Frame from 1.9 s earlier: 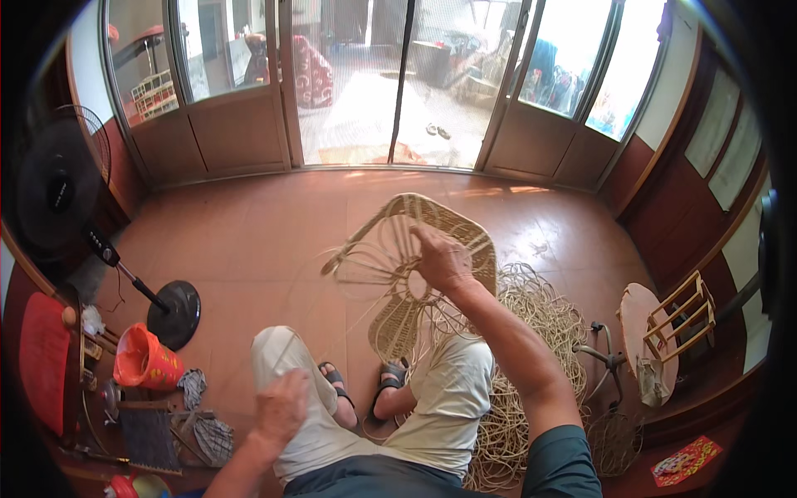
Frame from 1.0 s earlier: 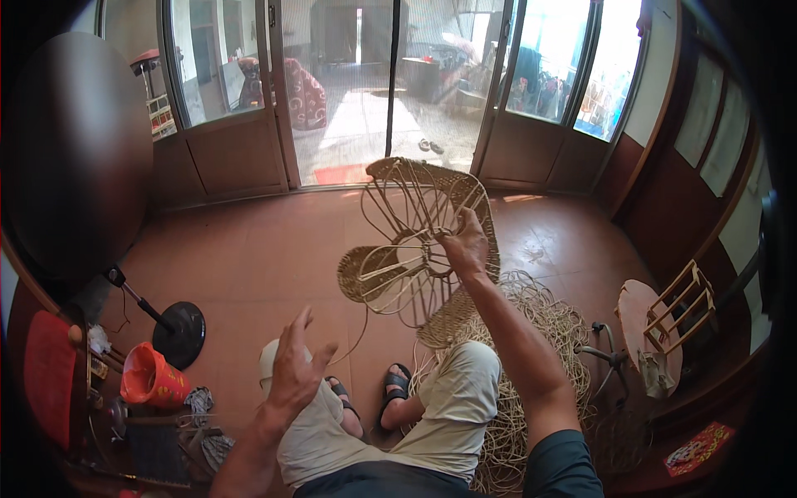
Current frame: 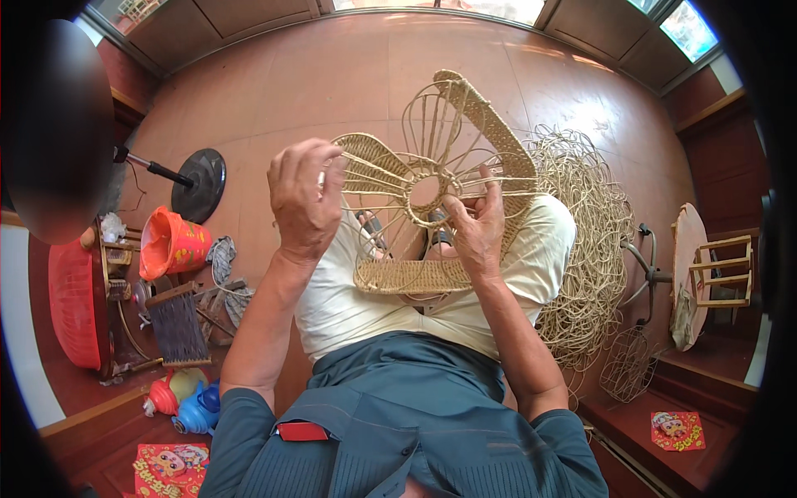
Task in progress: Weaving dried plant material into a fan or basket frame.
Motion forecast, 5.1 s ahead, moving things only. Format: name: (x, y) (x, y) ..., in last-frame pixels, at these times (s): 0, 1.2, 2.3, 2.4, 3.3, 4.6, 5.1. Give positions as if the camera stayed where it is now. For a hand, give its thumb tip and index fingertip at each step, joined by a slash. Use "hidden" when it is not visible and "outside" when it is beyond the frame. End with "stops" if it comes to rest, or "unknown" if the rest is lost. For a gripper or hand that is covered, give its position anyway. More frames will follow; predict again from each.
partly woven basket frame: (427, 190) (415, 199) (412, 196) (411, 195) (411, 196) (418, 188) (418, 189)
tan weaving strand: (355, 159) (397, 158) (379, 140) (370, 124) (377, 103) (357, 127) (334, 138)
left hand: (339, 158)/(333, 152) (389, 158)/(385, 158) (397, 159)/(396, 158) (396, 145)/(394, 148) (392, 156)/(391, 114) (336, 169)/(346, 163) (336, 176)/(350, 165)
right hand: (448, 200)/(478, 170) (427, 187)/(419, 163) (437, 196)/(412, 167) (437, 195)/(413, 166) (430, 189)/(413, 170) (395, 179)/(417, 175) (395, 179)/(416, 176)

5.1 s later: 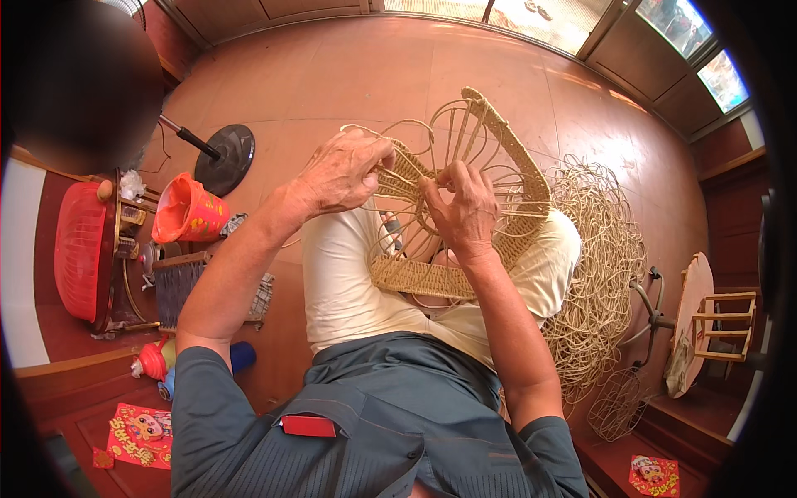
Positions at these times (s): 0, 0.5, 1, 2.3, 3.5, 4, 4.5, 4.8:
tan weaving strand: (371, 132) (374, 135) (404, 237) (248, 256) (361, 202) (356, 203) (364, 207) (394, 232)
left hand: (368, 169)/(384, 160) (367, 173)/(376, 163) (406, 266)/(401, 261) (178, 319)/(178, 318) (350, 190)/(364, 197) (343, 179)/(358, 182) (363, 209)/(347, 192) (395, 249)/(391, 241)
right hand: (424, 182)/(446, 182) (425, 181)/(445, 182) (433, 184)/(447, 181) (409, 198)/(436, 175) (421, 201)/(449, 183) (419, 201)/(450, 185) (426, 195)/(448, 180) (427, 198)/(448, 181)

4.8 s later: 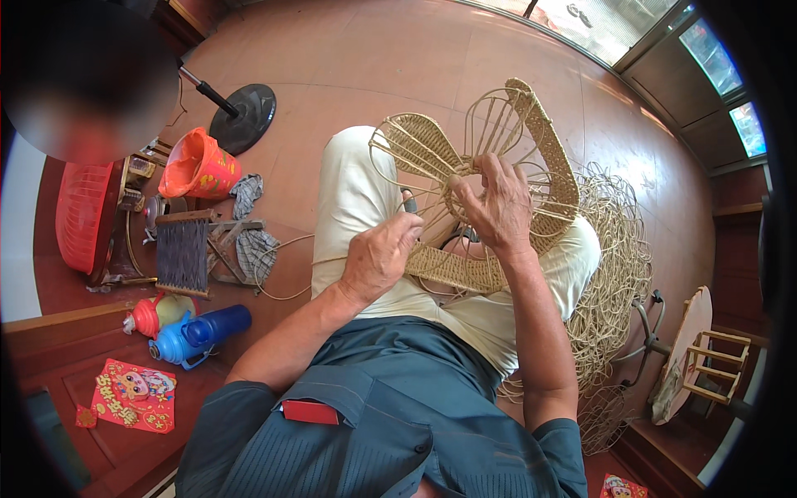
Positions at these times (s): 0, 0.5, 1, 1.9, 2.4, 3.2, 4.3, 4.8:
tan weaving strand: (417, 212) (391, 148) (389, 140) (398, 131) (354, 144) (361, 140) (350, 145) (350, 145)
left hand: (416, 229)/(412, 221) (398, 161)/(394, 158) (400, 173)/(411, 161) (405, 173)/(410, 165) (436, 238)/(439, 235) (400, 222)/(404, 213) (461, 286)/(453, 286) (465, 292)/(461, 289)
right hand: (455, 182)/(478, 169) (447, 179)/(477, 170) (447, 181)/(476, 169) (447, 181)/(475, 169) (450, 186)/(476, 168) (443, 196)/(476, 166) (472, 184)/(462, 148) (459, 167)/(453, 161)

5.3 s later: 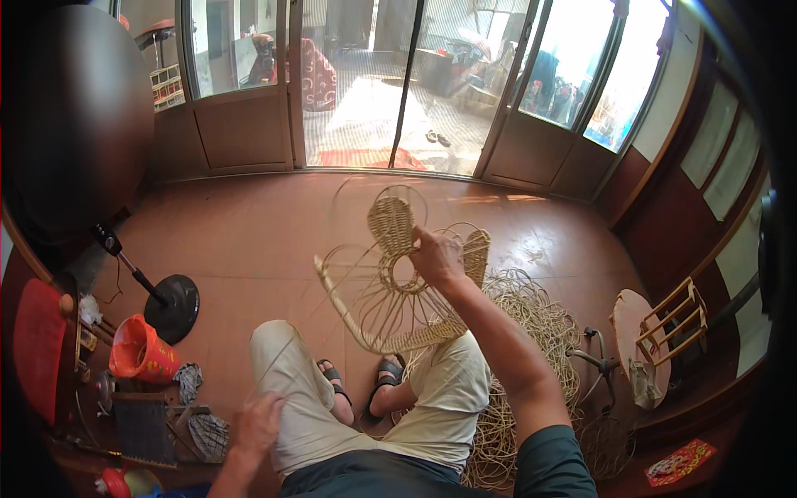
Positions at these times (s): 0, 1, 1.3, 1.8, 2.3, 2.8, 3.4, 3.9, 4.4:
partly woven basket frame: (403, 270) (419, 264) (373, 308) (371, 354) stops
tan weaving strand: (293, 341) (277, 361) (183, 414) (183, 414) (303, 342) (305, 318) (367, 287) (351, 273) (351, 336)
left hand: (275, 402)/(276, 402) (188, 393)/(189, 392) (302, 351)/(281, 320) (299, 331)/(296, 308) (288, 330)/(281, 327) (292, 316)/(284, 320) (393, 252)/(386, 244) (379, 308)/(371, 301) (348, 344)/(349, 336)
right hand: (414, 248)/(412, 240) (432, 255)/(447, 233) (381, 295)/(397, 271) (378, 362)/(384, 357) (406, 377)/(413, 349) (397, 350)/(385, 332) (386, 361)/(383, 325) (385, 354)/(380, 328) (387, 346)/(374, 327)

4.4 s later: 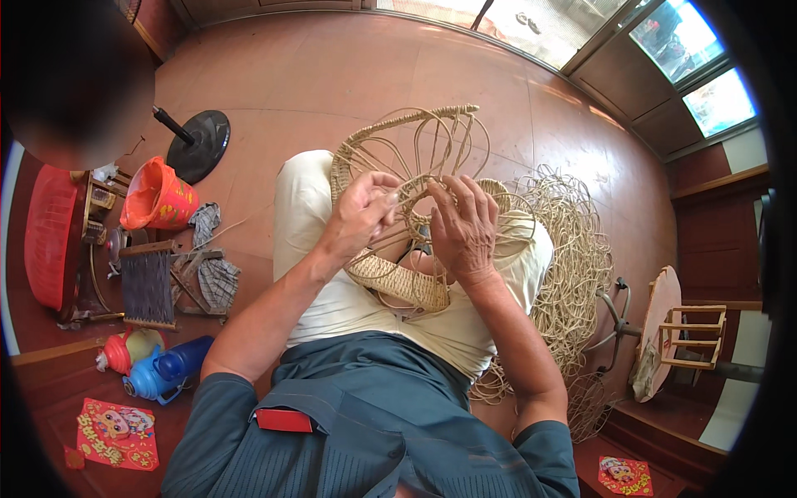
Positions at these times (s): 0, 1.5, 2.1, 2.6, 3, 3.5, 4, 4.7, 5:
tan weaving strand: (408, 184) (409, 136) (414, 146) (407, 139) (378, 108) (394, 257) (357, 188) (379, 173) (380, 173)
left hand: (398, 194)/(401, 185) (383, 152)/(393, 145) (390, 157)/(395, 149) (389, 151)/(392, 148) (385, 155)/(393, 150) (385, 241)/(384, 238) (352, 224)/(365, 211) (359, 192)/(368, 179) (361, 186)/(366, 178)
right hand: (442, 209)/(434, 182) (434, 221)/(421, 180) (433, 220)/(422, 180) (433, 220)/(420, 179) (434, 222)/(421, 180) (436, 216)/(424, 180) (405, 201)/(424, 184) stops

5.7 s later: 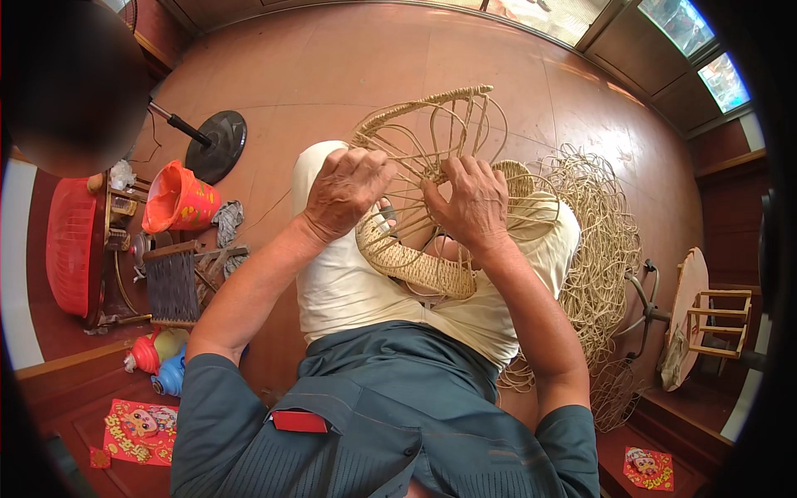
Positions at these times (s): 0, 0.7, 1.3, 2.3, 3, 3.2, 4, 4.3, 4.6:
tan weaving strand: (398, 158) (398, 157) (413, 222) (285, 230) (287, 267) (372, 239) (373, 200) (404, 232) (408, 234)
left hand: (377, 180)/(391, 167) (378, 176)/(386, 166) (415, 246)/(418, 240) (226, 288)/(227, 283) (249, 229)/(246, 219) (363, 234)/(359, 220) (361, 207)/(365, 199) (389, 244)/(394, 236) (399, 251)/(404, 243)
right hand: (432, 182)/(446, 174) (432, 182)/(446, 175) (428, 194)/(445, 173) (428, 190)/(442, 173) (435, 189)/(445, 173) (443, 188)/(448, 173) (424, 196)/(446, 173) stops

